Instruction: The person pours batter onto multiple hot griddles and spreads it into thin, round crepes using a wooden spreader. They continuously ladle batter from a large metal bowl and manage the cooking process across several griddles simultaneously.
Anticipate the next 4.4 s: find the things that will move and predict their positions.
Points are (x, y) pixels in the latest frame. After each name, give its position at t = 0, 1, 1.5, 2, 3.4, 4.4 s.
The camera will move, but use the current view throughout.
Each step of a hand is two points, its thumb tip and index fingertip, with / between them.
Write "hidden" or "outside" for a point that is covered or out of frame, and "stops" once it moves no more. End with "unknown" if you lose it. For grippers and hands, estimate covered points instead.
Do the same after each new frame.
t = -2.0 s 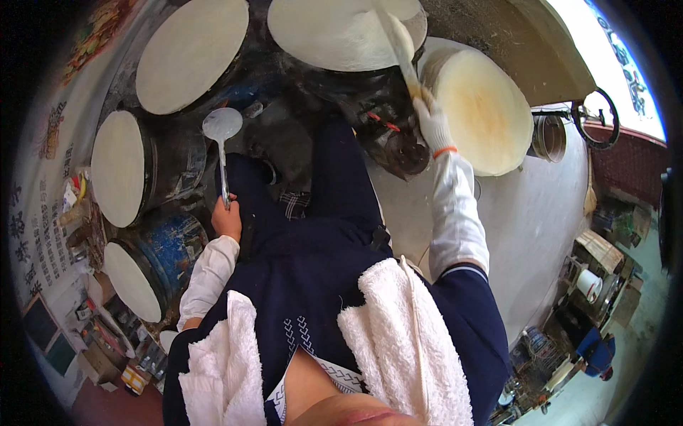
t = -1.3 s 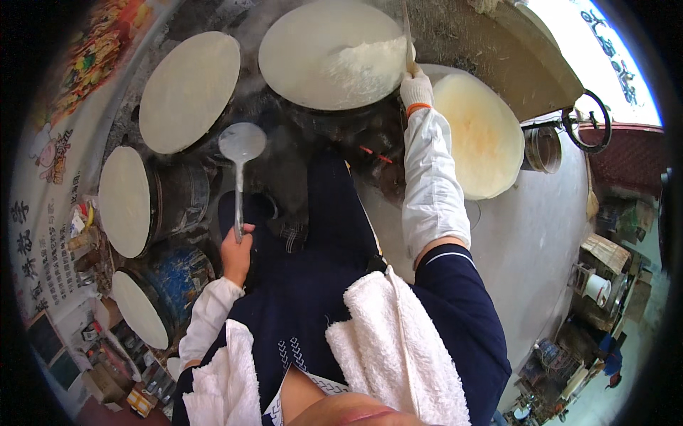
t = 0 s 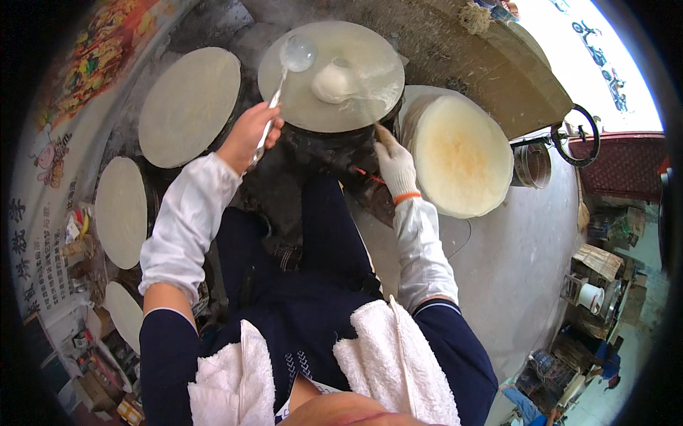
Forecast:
metal ladle: (279, 94) (248, 128) (181, 237) (158, 350) (231, 414) (223, 418)
long wooden spreader: (372, 115) (362, 80) (315, 152) (161, 180) (123, 291) (103, 273)
left hand: (275, 107)/(284, 106) (237, 136)/(260, 133) (177, 258)/(195, 244) (180, 366)/(180, 347) (244, 420)/(237, 410) (235, 424)/(227, 414)
right hand: (381, 145)/(384, 126) (356, 107)/(364, 101) (332, 187)/(335, 164) (210, 214)/(205, 190) (151, 292)/(152, 285) (136, 276)/(136, 276)

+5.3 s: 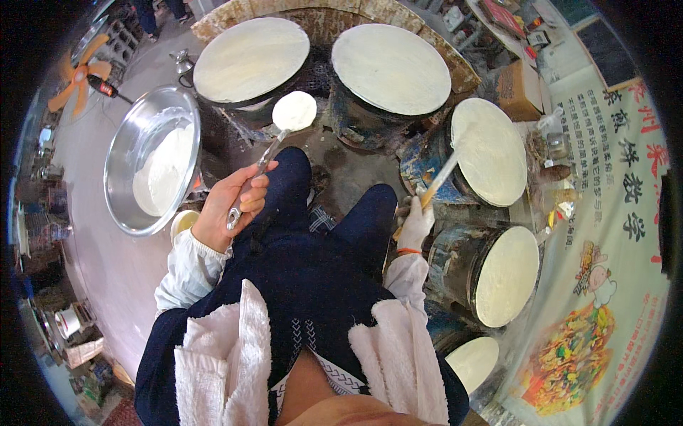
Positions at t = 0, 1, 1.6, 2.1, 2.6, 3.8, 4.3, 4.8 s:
metal ladle: (268, 154) (205, 136) (204, 129) (215, 129) (340, 85) (270, 121) (235, 153) (192, 177)
long wooden spreader: (442, 176) (368, 61) (371, 61) (379, 107) (396, 118) (394, 109) (351, 136) (269, 184)
left hand: (255, 164)/(276, 164) (193, 155)/(212, 148) (192, 146)/(211, 139) (205, 144)/(223, 139) (341, 87)/(347, 94) (267, 128)/(282, 128) (230, 158)/(245, 156) (191, 185)/(204, 177)
right hand: (416, 198)/(419, 190) (373, 87)/(379, 81) (378, 87)/(384, 79) (387, 150)/(396, 137) (396, 166)/(408, 151) (389, 155)/(397, 143) (354, 187)/(358, 172) (300, 206)/(292, 191)

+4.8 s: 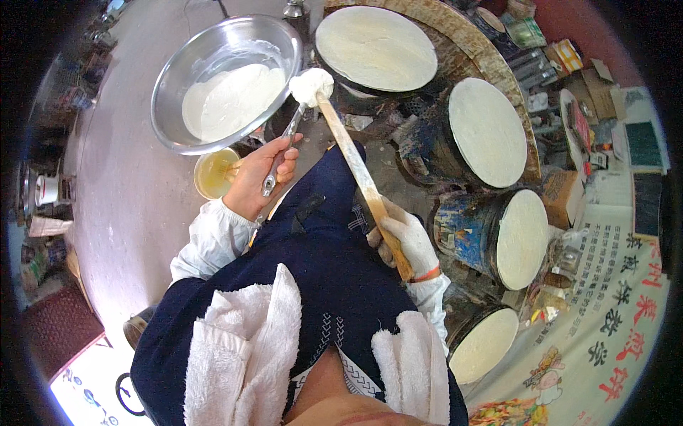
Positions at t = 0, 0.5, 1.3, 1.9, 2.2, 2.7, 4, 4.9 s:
metal ladle: (291, 130) (248, 110) (237, 93) (236, 92) (247, 88) (323, 100) (483, 246) (493, 271)
long wooden spreader: (363, 181) (401, 85) (386, 47) (367, 54) (412, 67) (461, 164) (457, 293) (445, 325)
left hand: (286, 137)/(302, 136) (242, 117)/(259, 113) (227, 101)/(244, 99) (225, 103)/(241, 99) (238, 97)/(256, 95) (312, 106)/(332, 108) (469, 231)/(469, 243) (493, 256)/(486, 267)
right hand: (386, 218)/(378, 198) (405, 116)/(409, 105) (391, 71)/(396, 61) (374, 79)/(380, 72) (410, 100)/(420, 90) (437, 200)/(450, 187) (419, 302)/(433, 303) (406, 327)/(414, 328)

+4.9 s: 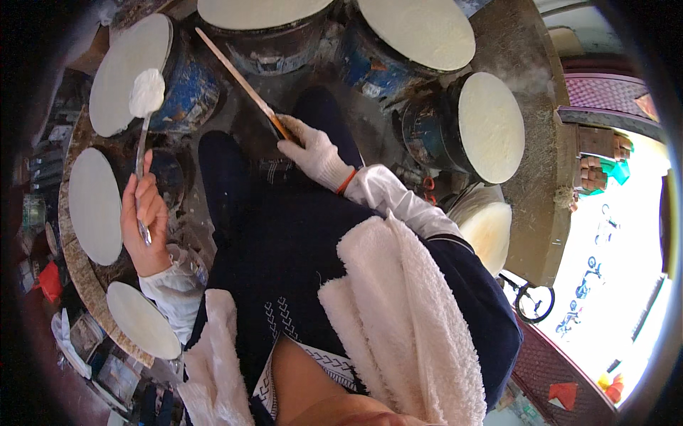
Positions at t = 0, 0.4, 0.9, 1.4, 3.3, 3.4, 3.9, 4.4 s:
metal ladle: (142, 147) (141, 152) (180, 130) (238, 83) (202, 85) (200, 85) (200, 41) (196, 52)
long wooden spreader: (251, 93) (248, 93) (209, 118) (230, 131) (220, 107) (221, 113) (208, 78) (214, 82)
left hand: (131, 179)/(148, 154) (132, 179)/(148, 155) (166, 143)/(199, 136) (219, 123)/(234, 106) (192, 90)/(209, 83) (188, 95)/(202, 88) (182, 68)/(194, 55) (180, 58)/(197, 52)
right hand: (281, 144)/(284, 118) (274, 142)/(276, 120) (237, 136)/(226, 148) (326, 113)/(315, 130) (386, 131)/(380, 133) (384, 126)/(379, 129) (385, 108)/(384, 104) (384, 108)/(385, 106)

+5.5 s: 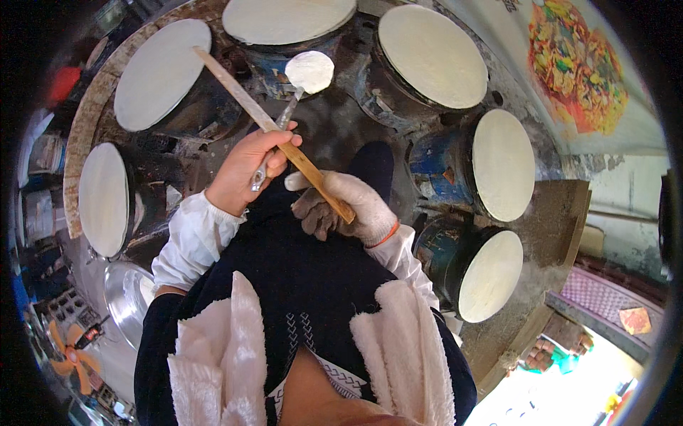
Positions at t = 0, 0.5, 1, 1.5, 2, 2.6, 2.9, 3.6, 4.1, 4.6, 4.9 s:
metal ladle: (285, 117) (250, 127) (212, 128) (154, 218) (131, 283) (134, 311) (136, 317) (147, 330) (145, 333) (143, 330) (136, 319)
long wooden spreader: (275, 134) (240, 149) (211, 158) (166, 238) (151, 297) (152, 326) (154, 329) (161, 335) (161, 340) (158, 336) (149, 328)
thin round crepe: (104, 199) (104, 199) (104, 199) (104, 199) (104, 199) (104, 199) (104, 199) (104, 199) (100, 213) (99, 213) (76, 188)
left hand: (285, 131)/(297, 126) (243, 142)/(261, 138) (205, 148)/(225, 138) (156, 234)/(168, 217) (138, 298)/(140, 280) (144, 331)/(145, 313) (144, 335)/(144, 317) (152, 339)/(150, 323) (153, 343)/(152, 327) (151, 341)/(149, 325) (143, 329)/(142, 314)
right hand: (333, 172)/(300, 188) (285, 175)/(271, 198) (311, 161)/(297, 170) (268, 174)/(263, 183) (214, 99)/(217, 109) (177, 108)/(182, 123) (188, 141)/(192, 151) (212, 144)/(215, 147) (137, 208)/(114, 199) (116, 206)/(113, 200) (73, 172)/(76, 163)

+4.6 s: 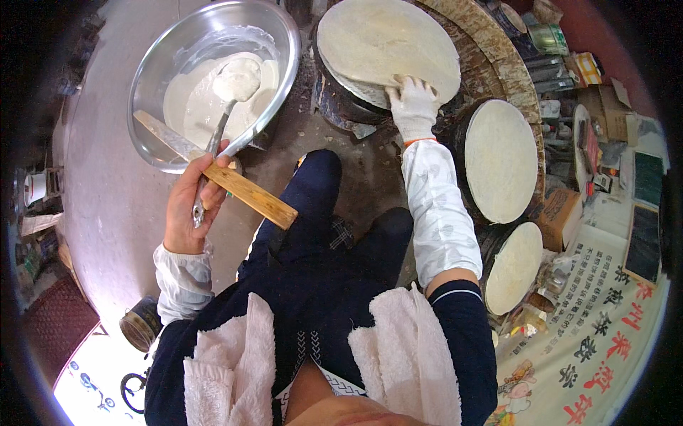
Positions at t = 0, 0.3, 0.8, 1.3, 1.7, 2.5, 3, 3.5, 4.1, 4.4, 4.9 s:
metal ladle: (219, 132) (243, 132) (416, 216) (451, 351) (463, 354) (460, 356) (406, 239) (389, 71) (398, 39) outside (258, 115)
long wooden spreader: (213, 168) (232, 165) (380, 235) (434, 341) (455, 335) (438, 354) (433, 231) (467, 154) (436, 107) (423, 107) (432, 91)
thin round crepe: (388, 49) (439, 30) (516, 277) outside (181, 366) hidden hidden hidden hidden hidden hidden
left hand: (205, 155)/(228, 144) (230, 155)/(251, 144) (390, 239)/(401, 232) (459, 346)/(456, 343) (470, 339)/(465, 338) (434, 361)/(439, 351) (409, 262)/(402, 253) (406, 89)/(396, 100) (366, 60)/(375, 36) outside (275, 150)/(266, 168)
right hand: (391, 85)/(398, 80) (472, 51)/(475, 53) (526, 333)/(526, 329) outside (159, 344)/(164, 344) (379, 370)/(384, 362) (407, 304)/(425, 272) (449, 205)/(461, 172) (424, 126)/(433, 112) (412, 119)/(422, 108) (421, 104)/(431, 91)

